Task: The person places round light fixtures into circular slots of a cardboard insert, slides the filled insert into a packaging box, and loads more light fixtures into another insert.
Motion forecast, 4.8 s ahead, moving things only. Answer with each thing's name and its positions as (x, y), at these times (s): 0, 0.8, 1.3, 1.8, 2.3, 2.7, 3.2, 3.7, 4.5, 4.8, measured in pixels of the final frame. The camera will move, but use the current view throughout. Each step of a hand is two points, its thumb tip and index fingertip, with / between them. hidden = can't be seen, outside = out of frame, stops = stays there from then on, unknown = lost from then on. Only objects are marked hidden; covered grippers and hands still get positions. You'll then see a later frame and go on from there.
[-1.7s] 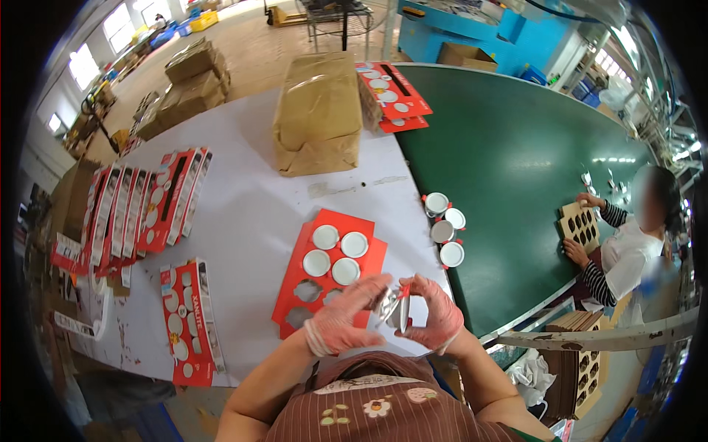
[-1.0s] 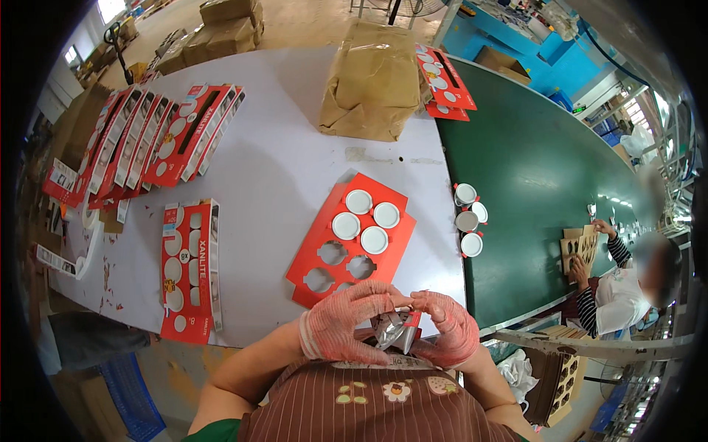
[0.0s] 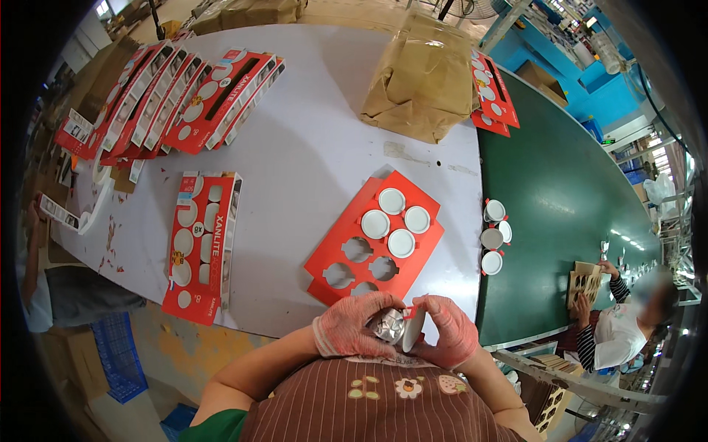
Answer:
red cardboard insert: (376, 243) (376, 243) (372, 245) (372, 247) (369, 251) (373, 251) (371, 250) (362, 244) (368, 240) (368, 240)
round white light fixture: (408, 328) (391, 289) (367, 250) (357, 249) (356, 249) (357, 248) (354, 244) (349, 237) stops
round white light fixture: (491, 263) (491, 263) (491, 263) (491, 263) (491, 263) (491, 263) (491, 263) (491, 261) (463, 286) (440, 307)
left hand: (390, 358)/(400, 308) (373, 308)/(370, 271) (354, 266)/(352, 263) (356, 273)/(351, 264) (348, 273)/(343, 263) (352, 271)/(341, 261) (348, 265)/(343, 259) (313, 274)/(308, 259) (437, 305)/(456, 270) (426, 330)/(443, 283)
right hand: (412, 345)/(424, 296) (398, 311)/(398, 262) (381, 264)/(370, 231) (373, 262)/(361, 230) (376, 249)/(361, 235) (367, 240)/(357, 232) (370, 262)/(366, 249) (483, 264)/(505, 259) (438, 302)/(472, 264) (423, 324)/(453, 281)

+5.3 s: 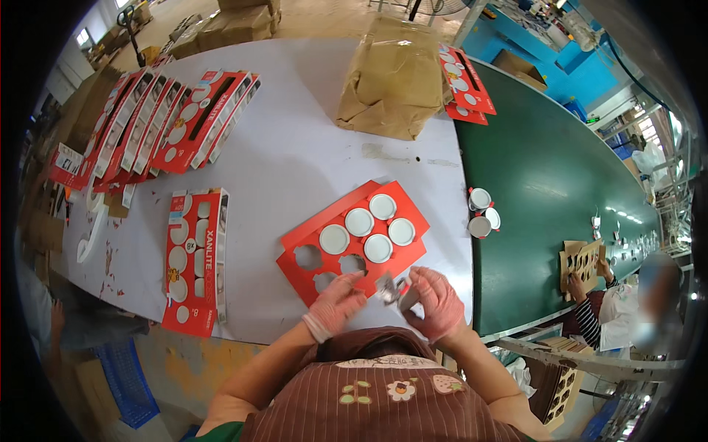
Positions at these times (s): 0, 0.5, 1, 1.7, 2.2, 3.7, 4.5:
round white light fixture: (405, 293) (362, 266) stops
left hand: (366, 302)/(362, 274) (340, 277)/(338, 273) (342, 286)/(340, 278) (348, 292)/(343, 279) (349, 291)/(343, 279) (359, 297)/(352, 285) (357, 294)/(344, 278)
right hand: (409, 310)/(413, 274) (373, 269)/(364, 251) (369, 280)/(362, 252) (370, 275)/(375, 277) (387, 284)/(385, 281) (367, 287)/(368, 260) (370, 283)/(369, 250)

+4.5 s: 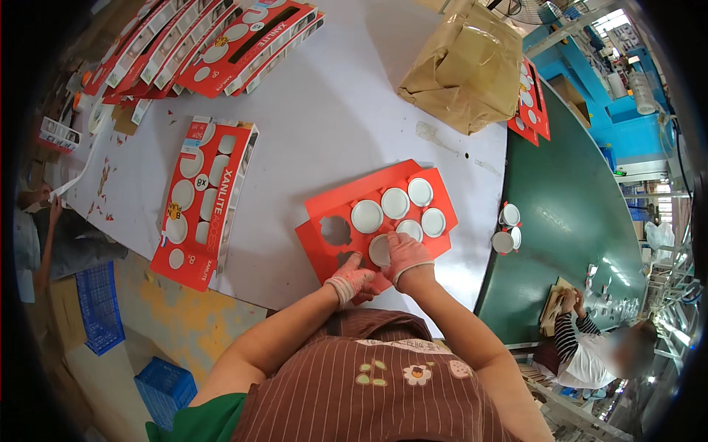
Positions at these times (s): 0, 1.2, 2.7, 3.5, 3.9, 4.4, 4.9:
round white light fixture: (502, 242) (502, 242) (502, 242) (502, 242) (496, 239) (488, 259) (447, 307)
left hand: (371, 276)/(359, 253) (375, 280)/(367, 256) (373, 276)/(358, 253) (374, 271)/(368, 257) (356, 270)/(349, 252) (380, 279)/(385, 248) (416, 329)/(452, 296)
right hand: (388, 268)/(395, 234) (391, 271)/(390, 238) (393, 274)/(395, 266) (400, 263)/(403, 261) (495, 242)/(504, 249) (492, 262)/(494, 254) (442, 306)/(440, 280)

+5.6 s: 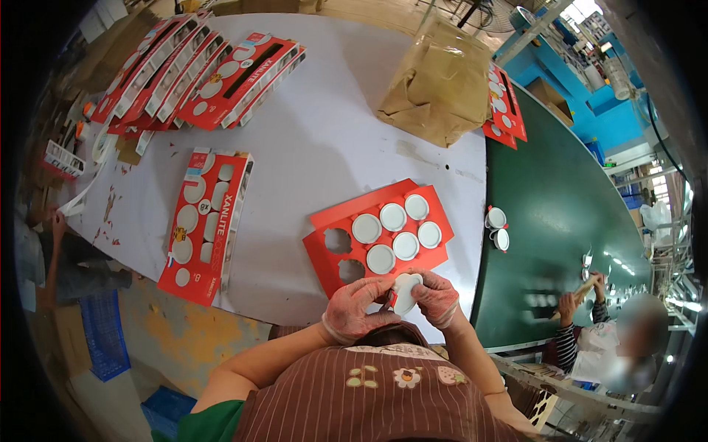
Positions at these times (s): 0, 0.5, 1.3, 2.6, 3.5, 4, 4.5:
round white light fixture: (405, 293) (384, 274) (358, 239) (356, 257) (351, 245) stops
round white light fixture: (501, 239) (501, 239) (501, 239) (501, 239) (501, 239) (502, 243) (486, 259)
left hand: (396, 319)/(395, 283) (372, 287)/(368, 271) (333, 240)/(336, 232) (343, 264)/(345, 258) (329, 251)/(330, 242) (332, 287)/(334, 286) (299, 283)/(297, 273)
right hand: (416, 287)/(406, 274) (384, 295)/(390, 255) (362, 254)/(372, 225) (375, 259)/(378, 262) (381, 259)/(386, 256) (497, 243)/(513, 244) (474, 266)/(494, 254)

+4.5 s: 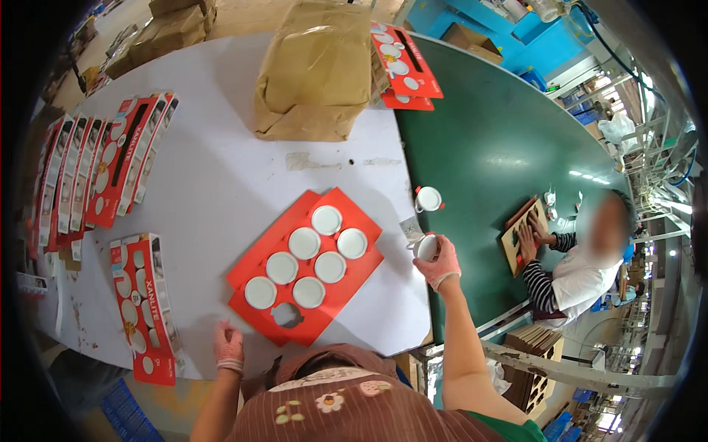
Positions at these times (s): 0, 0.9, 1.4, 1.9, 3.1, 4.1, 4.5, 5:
red cardboard insert: (304, 267) (304, 267) (304, 268) (303, 271) (311, 267) (311, 256) (298, 257) (271, 276)
round white light fixture: (281, 267) (281, 267) (281, 267) (281, 267) (281, 267) (285, 268) (271, 285) (248, 318)
round white light fixture: (309, 292) (309, 292) (309, 292) (309, 292) (309, 292) (319, 281) (311, 287) (287, 310)
round white light fixture: (260, 292) (260, 292) (260, 292) (260, 292) (260, 292) (274, 298) (272, 318) (260, 347)
round white light fixture: (427, 249) (293, 367) (291, 322) (283, 322) (299, 314) (306, 311) (309, 320) (293, 341)
left hand: (244, 334)/(241, 323) (304, 372)/(291, 336) (280, 321)/(283, 314) (289, 328)/(292, 316) (296, 331)/(303, 320) (300, 225)/(278, 214) (283, 246)/(269, 230) (245, 247)/(241, 241)
right hand: (416, 260)/(437, 238) (312, 371)/(310, 329) (315, 320)/(312, 293) (305, 327)/(304, 291) (303, 316)/(314, 309) (350, 248)/(369, 243) (313, 241)/(323, 228) (293, 233)/(298, 239)

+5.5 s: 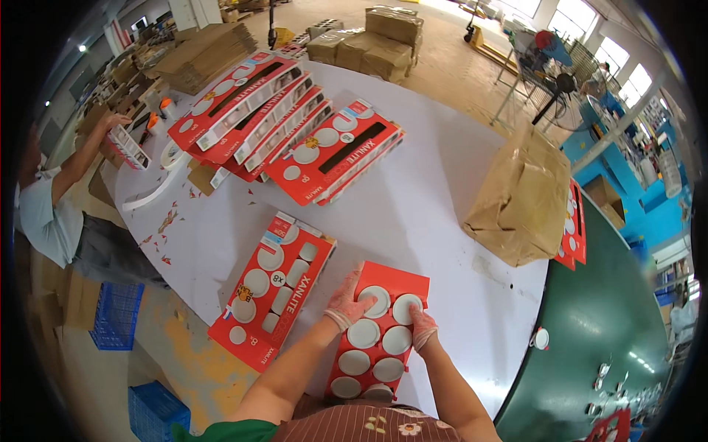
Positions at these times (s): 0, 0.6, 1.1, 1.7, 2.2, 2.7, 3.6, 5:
red cardboard insert: (379, 335) (361, 337) (365, 336) (365, 334) (358, 352) (360, 362) (377, 386) (373, 383)
round white light fixture: (354, 362) (336, 361) (338, 361) (343, 361) (335, 377) (333, 383) (352, 400) (353, 394)
round white light fixture: (388, 370) (367, 365) (369, 365) (375, 368) (368, 385) (366, 394) (380, 416) (381, 415)
round white light fixture: (346, 387) (332, 387) hidden hidden hidden (324, 405) (336, 418) (336, 412)
round white light fixture: (379, 393) (368, 390) hidden hidden hidden (355, 413) (363, 430) (356, 426)
red Xanlite packaging box: (334, 150) (334, 150) (340, 147) (476, 291) (474, 302) (475, 298) (473, 314) (473, 314)
left hand: (375, 301)/(358, 262) (351, 297)/(339, 286) (356, 300)/(346, 288) (355, 298)/(343, 285) (354, 312)/(341, 297) (357, 319)/(349, 306) (392, 349)/(387, 330) (389, 336)/(393, 313)
right hand: (413, 304)/(407, 309) (403, 293)/(417, 290) (322, 197)/(326, 179) (502, 344)/(501, 334) (471, 337)/(479, 339) (460, 349)/(461, 347) (411, 365)/(425, 359) (418, 365)/(419, 356)

